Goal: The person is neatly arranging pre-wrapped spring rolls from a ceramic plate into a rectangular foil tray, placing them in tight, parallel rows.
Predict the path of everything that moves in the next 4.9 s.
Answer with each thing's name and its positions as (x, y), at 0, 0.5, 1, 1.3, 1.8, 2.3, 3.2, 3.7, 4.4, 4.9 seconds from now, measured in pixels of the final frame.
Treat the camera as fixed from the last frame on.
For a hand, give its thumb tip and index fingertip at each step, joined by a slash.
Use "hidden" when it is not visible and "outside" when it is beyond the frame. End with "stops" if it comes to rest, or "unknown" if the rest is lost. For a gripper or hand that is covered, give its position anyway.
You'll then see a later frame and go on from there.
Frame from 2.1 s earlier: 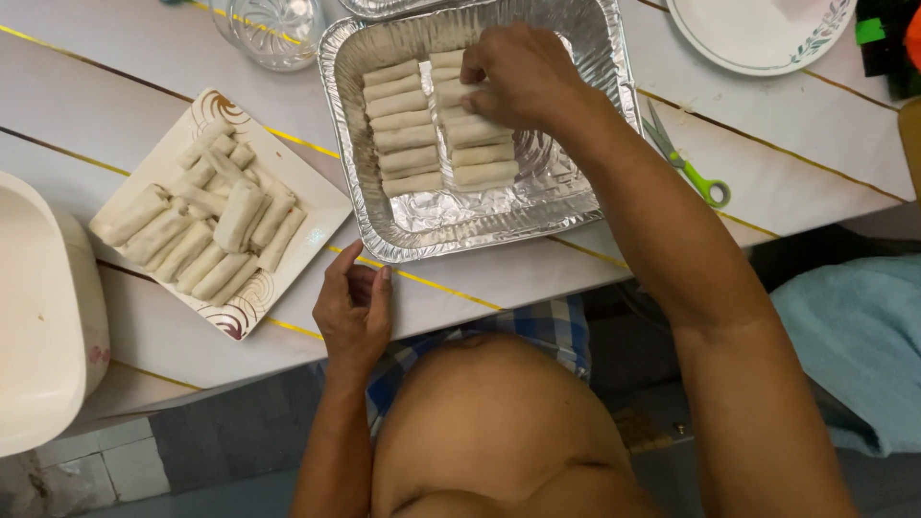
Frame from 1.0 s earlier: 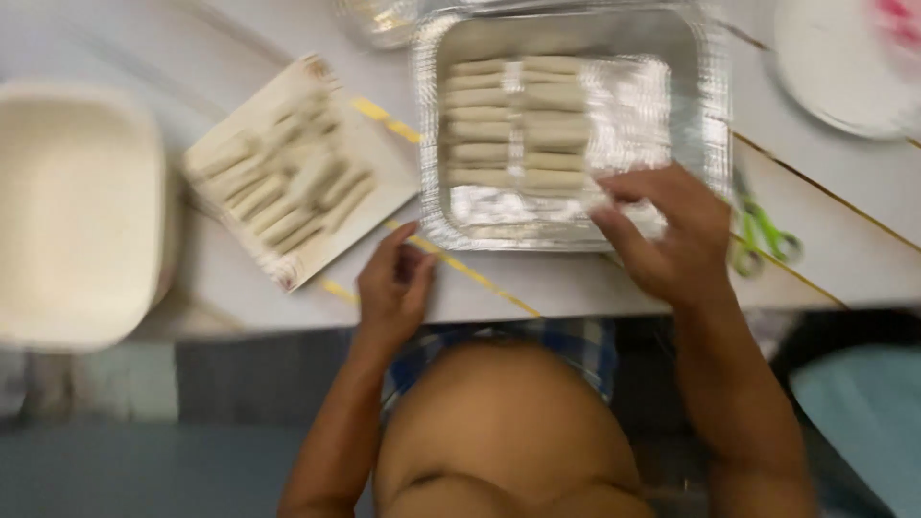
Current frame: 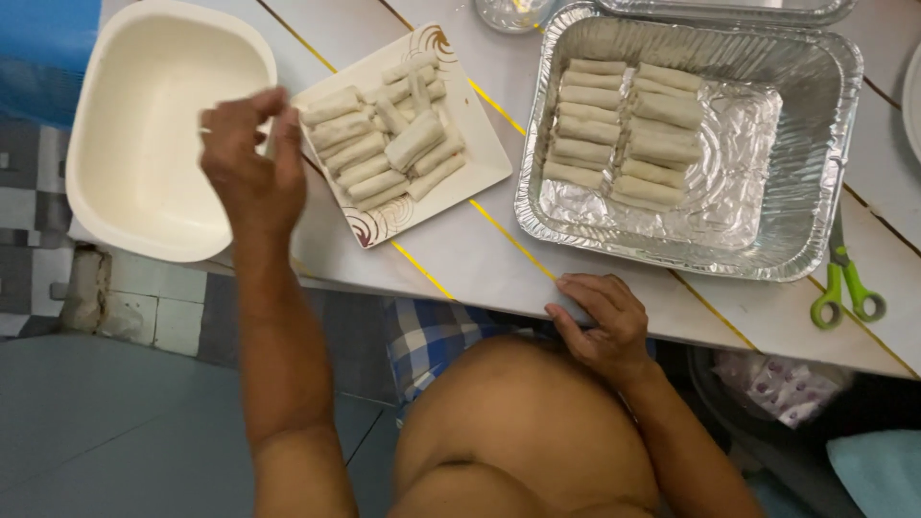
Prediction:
pale wrapped spring roll: (410, 137) (410, 137) (423, 127) (423, 128) (418, 128) (392, 103) (585, 91) (597, 110) (601, 101) (604, 100)
left hand: (286, 111)/(280, 96) (424, 171)/(408, 143) (424, 158)/(410, 132) (421, 152)/(410, 133) (409, 139)/(403, 129) (390, 99)/(391, 95) (566, 85)/(569, 84) (578, 101)/(593, 102) (577, 98)/(595, 103) (581, 109)/(594, 107)

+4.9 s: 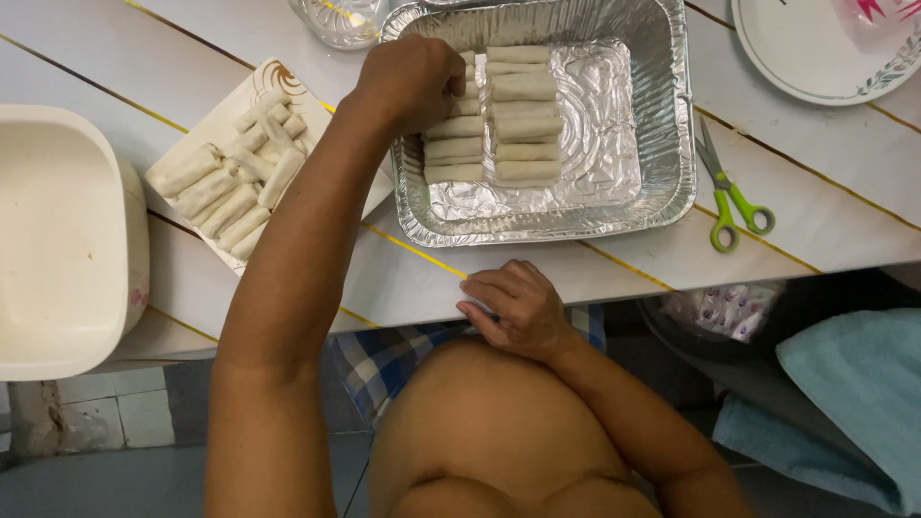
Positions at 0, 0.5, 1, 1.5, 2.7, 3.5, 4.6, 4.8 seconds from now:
pale wrapped spring roll: (458, 91) (459, 91) (456, 92) (459, 91) (531, 101) stops
left hand: (440, 105)/(453, 100) (446, 106)/(455, 101) (437, 102)/(450, 96) (441, 101)/(450, 97) (518, 98)/(525, 98) (515, 77)/(517, 65) (150, 165)/(145, 146) (150, 166)/(148, 145)

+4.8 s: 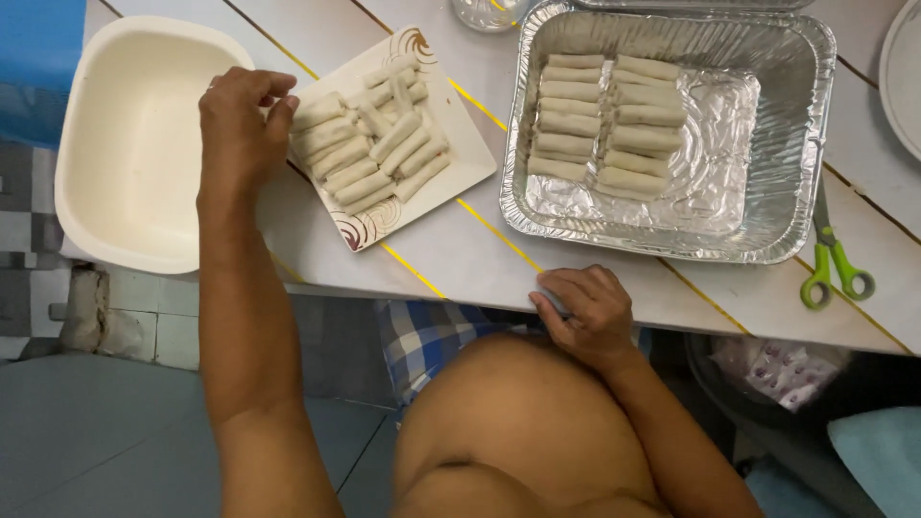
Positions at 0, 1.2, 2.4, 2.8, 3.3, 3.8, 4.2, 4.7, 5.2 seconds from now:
pale wrapped spring roll: (318, 111) (325, 107) (326, 106) (325, 106) (329, 99) (553, 95) (570, 134) (572, 130) (569, 125)
left hand: (290, 102)/(294, 82) (301, 116)/(310, 119) (316, 117)/(315, 100) (310, 118)/(318, 95) (322, 104)/(328, 86) (558, 103)/(563, 87) (579, 139)/(589, 128) (562, 158)/(571, 159) (563, 142)/(573, 117)

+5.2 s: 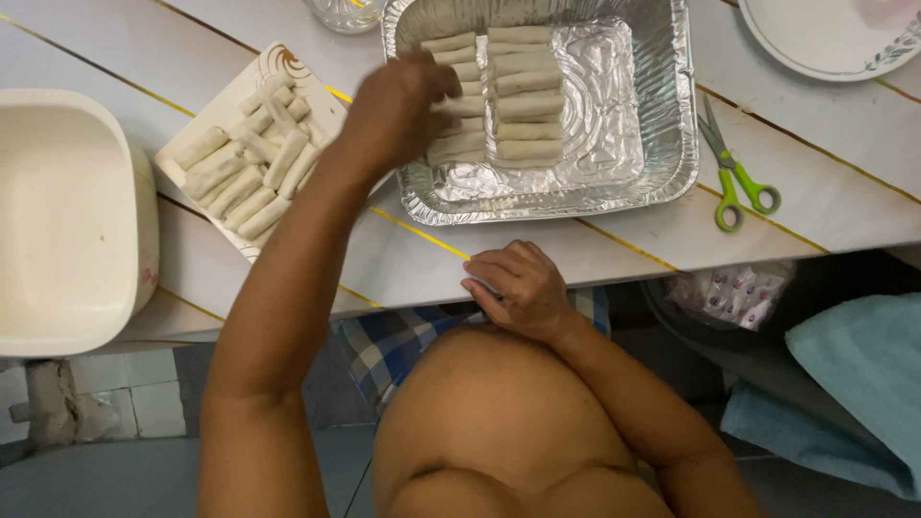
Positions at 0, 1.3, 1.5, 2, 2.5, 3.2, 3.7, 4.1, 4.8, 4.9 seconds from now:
pale wrapped spring roll: (200, 147) (200, 147) (200, 147) (195, 144) (210, 138) (207, 139) (355, 60) (462, 84) (466, 118) (466, 115)
left hand: (450, 125)/(451, 98) (184, 156)/(177, 135) (169, 168)/(166, 149) (179, 152)/(190, 126) (199, 141)/(193, 155) (189, 147)/(198, 142) (367, 67)/(352, 65) (453, 87)/(456, 81) (465, 130)/(460, 116) (457, 114)/(464, 99)

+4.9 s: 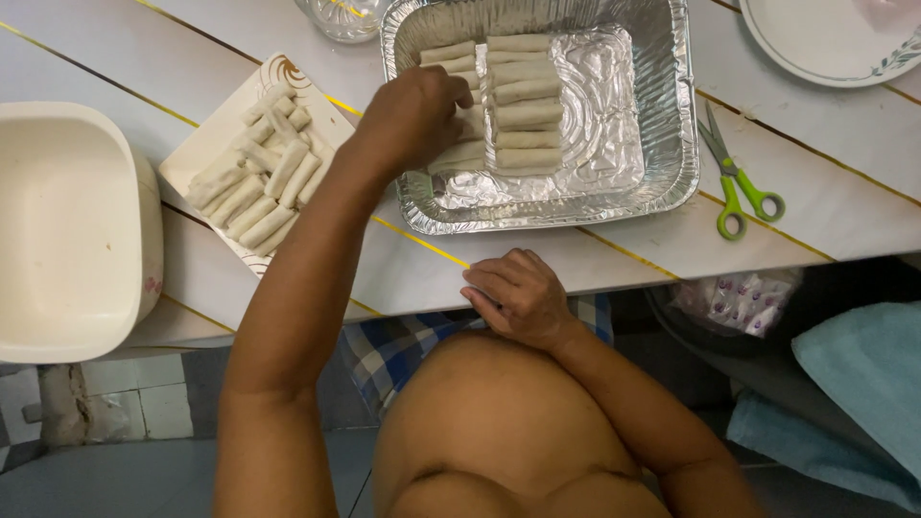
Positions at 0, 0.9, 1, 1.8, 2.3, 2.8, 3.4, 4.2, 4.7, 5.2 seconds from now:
left hand: (455, 123)/(463, 108) (440, 133)/(439, 123) (440, 132)/(441, 123) (173, 149)/(165, 126) (218, 171)/(217, 145) (241, 245)/(221, 233) (230, 224)/(214, 209) (294, 172)/(281, 164) stops

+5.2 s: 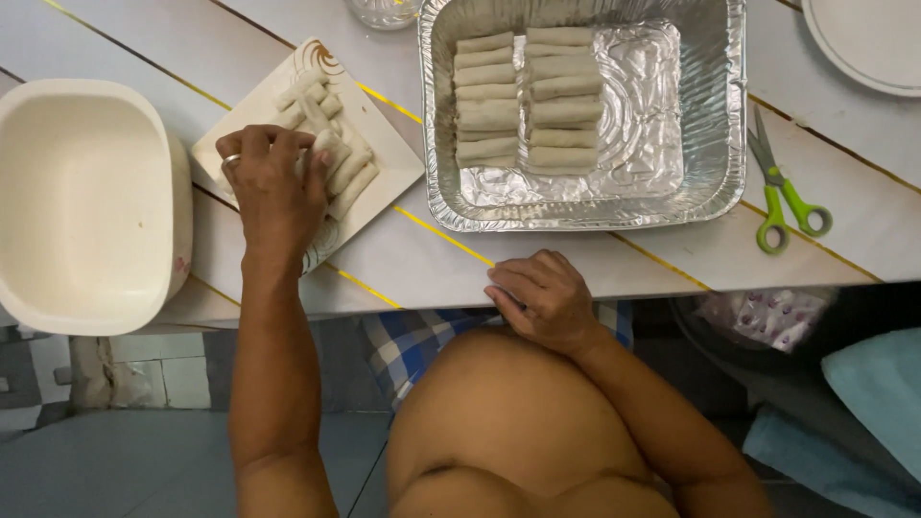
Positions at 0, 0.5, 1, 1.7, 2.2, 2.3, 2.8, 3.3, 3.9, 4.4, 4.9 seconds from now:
pale wrapped spring roll: (318, 147) (526, 142) (570, 141) stops
left hand: (322, 157)/(309, 147) (528, 155)/(523, 137) (576, 144)/(564, 150) (492, 175)/(493, 117) (420, 209)/(397, 179) (417, 217)/(394, 188) (413, 244)/(401, 232) (417, 245)/(409, 233) (217, 229)/(200, 217) (238, 174)/(225, 145) (260, 171)/(246, 158)

